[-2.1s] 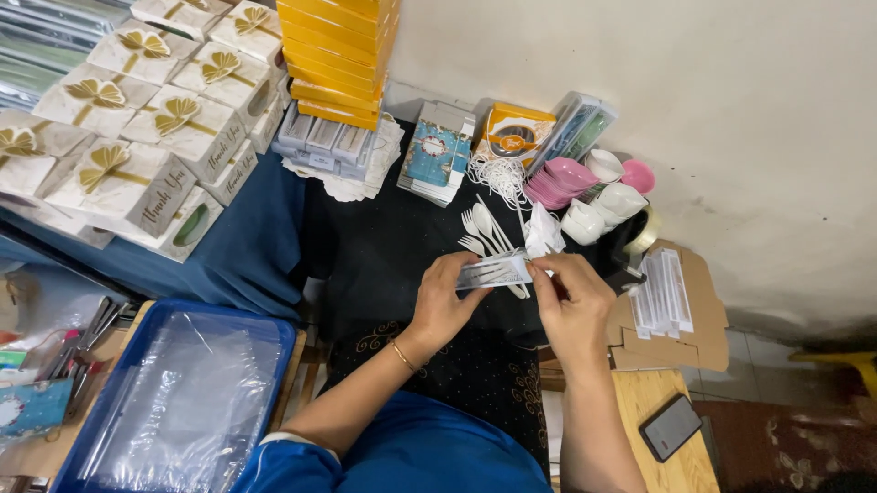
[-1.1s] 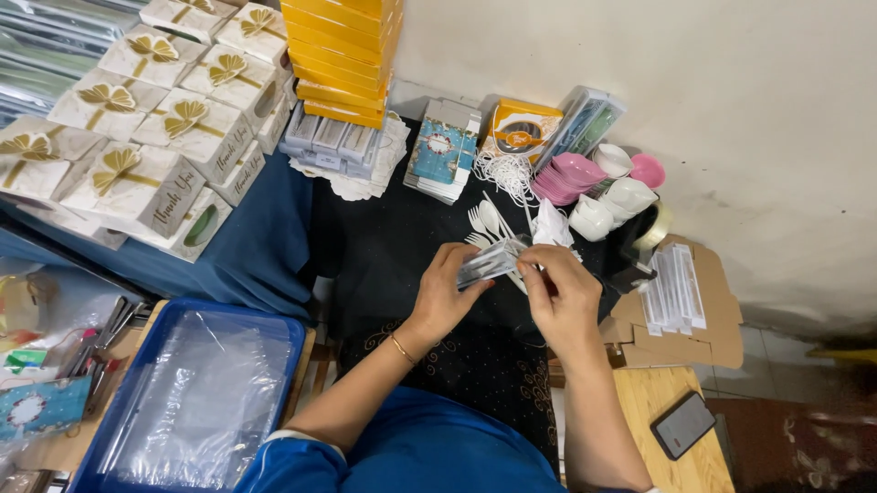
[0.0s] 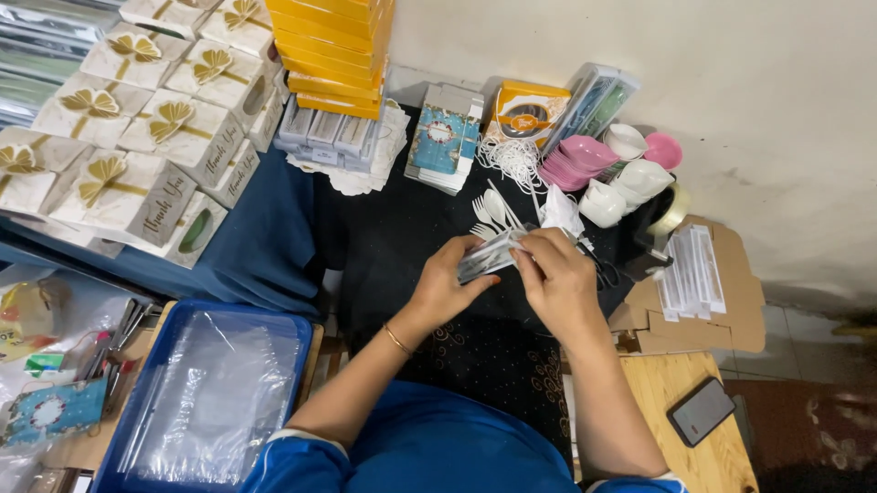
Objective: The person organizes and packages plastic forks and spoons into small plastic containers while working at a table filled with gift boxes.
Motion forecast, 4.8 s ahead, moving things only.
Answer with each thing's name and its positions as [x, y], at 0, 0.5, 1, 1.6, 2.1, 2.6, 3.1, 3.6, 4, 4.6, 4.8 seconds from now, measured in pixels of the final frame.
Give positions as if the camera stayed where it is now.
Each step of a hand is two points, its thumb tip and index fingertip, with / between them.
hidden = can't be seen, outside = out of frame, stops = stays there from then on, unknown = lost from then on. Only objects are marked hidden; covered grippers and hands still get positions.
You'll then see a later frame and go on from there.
clear plastic cutlery box: [492, 256] [502, 255] [506, 262] [483, 247] [476, 247] [482, 255] stops
left hand: [495, 277]/[482, 240] [489, 266]/[501, 251] [496, 273]/[502, 255] [479, 263]/[479, 242] [474, 245]/[465, 221] [483, 257]/[483, 235] [481, 259]/[488, 249] [487, 260]/[491, 253] [487, 261]/[491, 251] [485, 257]/[493, 256] [481, 247]/[492, 245]
right hand: [516, 247]/[515, 246] [527, 222]/[534, 211] [546, 245]/[531, 190] [518, 252]/[523, 239] [496, 246]/[502, 226] [496, 249]/[500, 235] [501, 255]/[499, 256] [494, 262]/[500, 260] [494, 262]/[499, 264] [498, 266]/[501, 254] [506, 265]/[500, 254]

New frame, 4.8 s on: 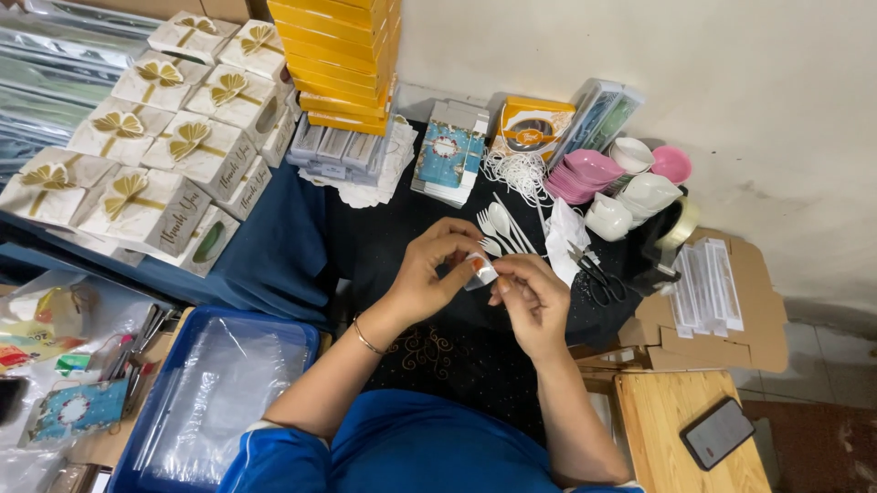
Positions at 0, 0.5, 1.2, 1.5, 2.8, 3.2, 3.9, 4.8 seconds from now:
clear plastic cutlery box: [480, 271] [500, 261] [502, 262] [497, 264] [504, 257] stops
left hand: [476, 259]/[485, 256] [509, 279]/[508, 250] [496, 256]/[512, 239] [495, 254]/[509, 239] [500, 258]/[505, 249] stops
right hand: [500, 276]/[494, 266] [513, 260]/[510, 254] [526, 255]/[520, 251] [514, 254]/[517, 247] [515, 252]/[513, 244] [658, 280]/[662, 270] [668, 264]/[666, 269] [652, 278]/[654, 284]

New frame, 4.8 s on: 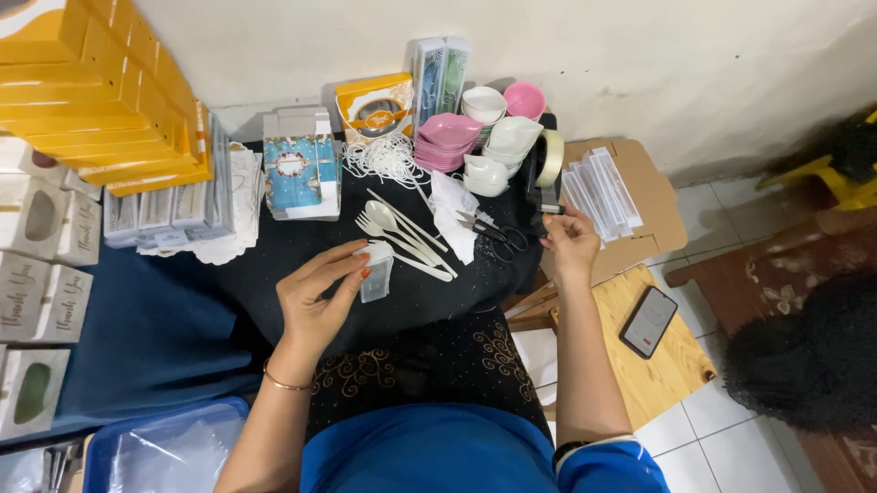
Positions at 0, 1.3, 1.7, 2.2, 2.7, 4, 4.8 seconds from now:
clear plastic cutlery box: [374, 270] [375, 269] [387, 271] [394, 276] [401, 280] [379, 289] [388, 276]
small piece of clear tape: hidden [518, 244] [425, 281] [413, 277] [426, 285] [427, 283] [416, 281]
left hand: [368, 268]/[368, 259] [375, 274]/[372, 266] [388, 283]/[389, 277] [394, 291]/[395, 285] [403, 295]/[402, 295] [402, 306]/[407, 300] [356, 278]/[377, 279]
right hand: [546, 215]/[551, 220] [524, 253]/[522, 244] [438, 293]/[424, 284] [432, 288]/[416, 272] [447, 298]/[427, 282] [458, 309]/[429, 293] [435, 299]/[415, 287]

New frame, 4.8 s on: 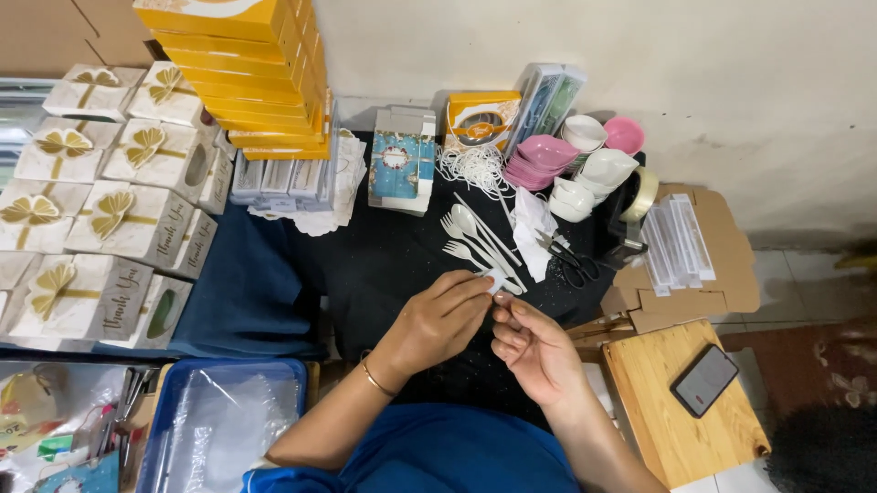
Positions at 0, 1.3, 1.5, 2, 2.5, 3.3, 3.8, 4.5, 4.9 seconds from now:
clear plastic cutlery box: [485, 279] [492, 280] [489, 278] [479, 266] [456, 278] [452, 273] [443, 277] [387, 308] [377, 344]
left hand: [478, 276]/[490, 280] [494, 294]/[500, 284] [505, 311]/[500, 292] [482, 282]/[484, 277] [445, 258]/[450, 252] [431, 262]/[426, 237] [434, 269]/[423, 244] [409, 346]/[402, 319] [398, 388]/[382, 349]
right hand: [514, 310]/[496, 295] [500, 295]/[495, 297] [490, 291]/[490, 295] [486, 277]/[492, 243] [485, 256]/[484, 235] [455, 318]/[460, 272] [469, 313]/[482, 275] [424, 358]/[417, 317] [415, 391]/[404, 354]

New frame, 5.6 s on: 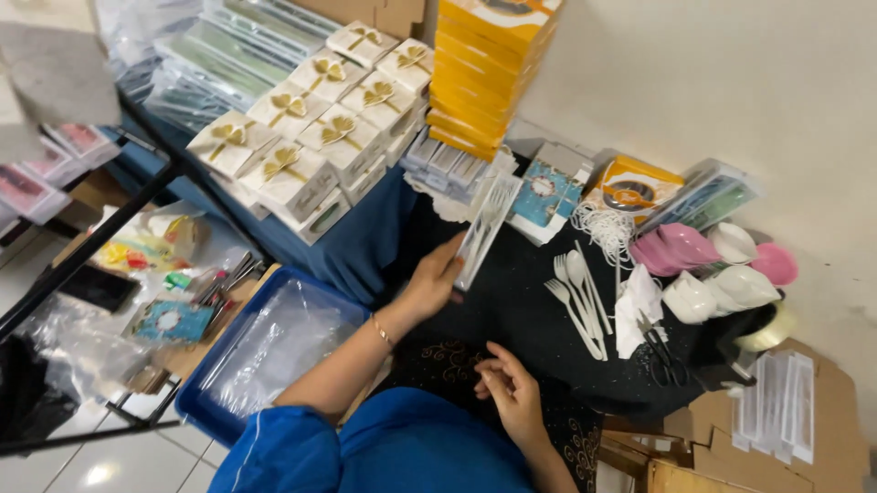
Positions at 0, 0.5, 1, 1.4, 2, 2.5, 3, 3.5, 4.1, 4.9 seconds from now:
clear plastic cutlery box: [486, 230] [489, 189] [497, 171] stops
crumpled white tissue: [637, 311] [637, 311] [637, 311] [637, 311] [637, 311] [637, 311] [637, 311] [649, 291] [650, 284] [643, 301]
left hand: [461, 260]/[468, 232] [477, 210]/[475, 202] [483, 213]/[460, 210] [477, 221]/[465, 214] [308, 338]/[306, 322] [420, 328]/[431, 326] [549, 275]/[558, 271] [538, 266]/[547, 264] stops
right hand: [486, 373]/[487, 344] [498, 377]/[491, 359] [495, 377]/[486, 362] [496, 381]/[488, 367] [483, 398]/[476, 392] [508, 420]/[501, 411] [589, 416]/[583, 400] [623, 313]/[612, 303] [624, 293]/[623, 280] [621, 306]/[620, 291]

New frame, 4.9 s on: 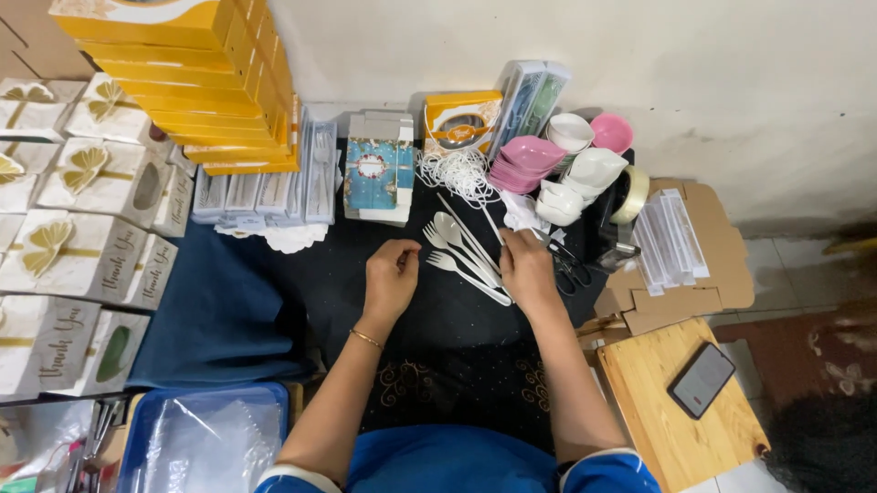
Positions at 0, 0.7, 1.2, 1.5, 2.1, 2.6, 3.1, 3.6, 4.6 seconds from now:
white plastic fork and chopstick: [469, 278] [466, 283] [455, 269] [420, 316] [398, 342] [411, 362] [408, 391] [222, 441] [210, 430]
white plastic spoon: [465, 248] [465, 248] [465, 248] [465, 248] [470, 253] [446, 263] [437, 257] stops
left hand: [410, 253]/[419, 247] [430, 263]/[436, 258] [414, 254]/[414, 239] [425, 306]/[440, 297] [396, 322]/[413, 322] [411, 341]/[429, 344] [421, 385]/[431, 381] [226, 430]/[227, 422] [346, 338]/[349, 323]
right hand: [508, 246]/[500, 232] [475, 260]/[474, 250] [463, 287]/[464, 279] [420, 335]/[410, 331] [489, 268]/[484, 260] [460, 281]/[458, 274] [481, 283]/[477, 282] [457, 282]/[448, 285] [488, 273]/[483, 271]

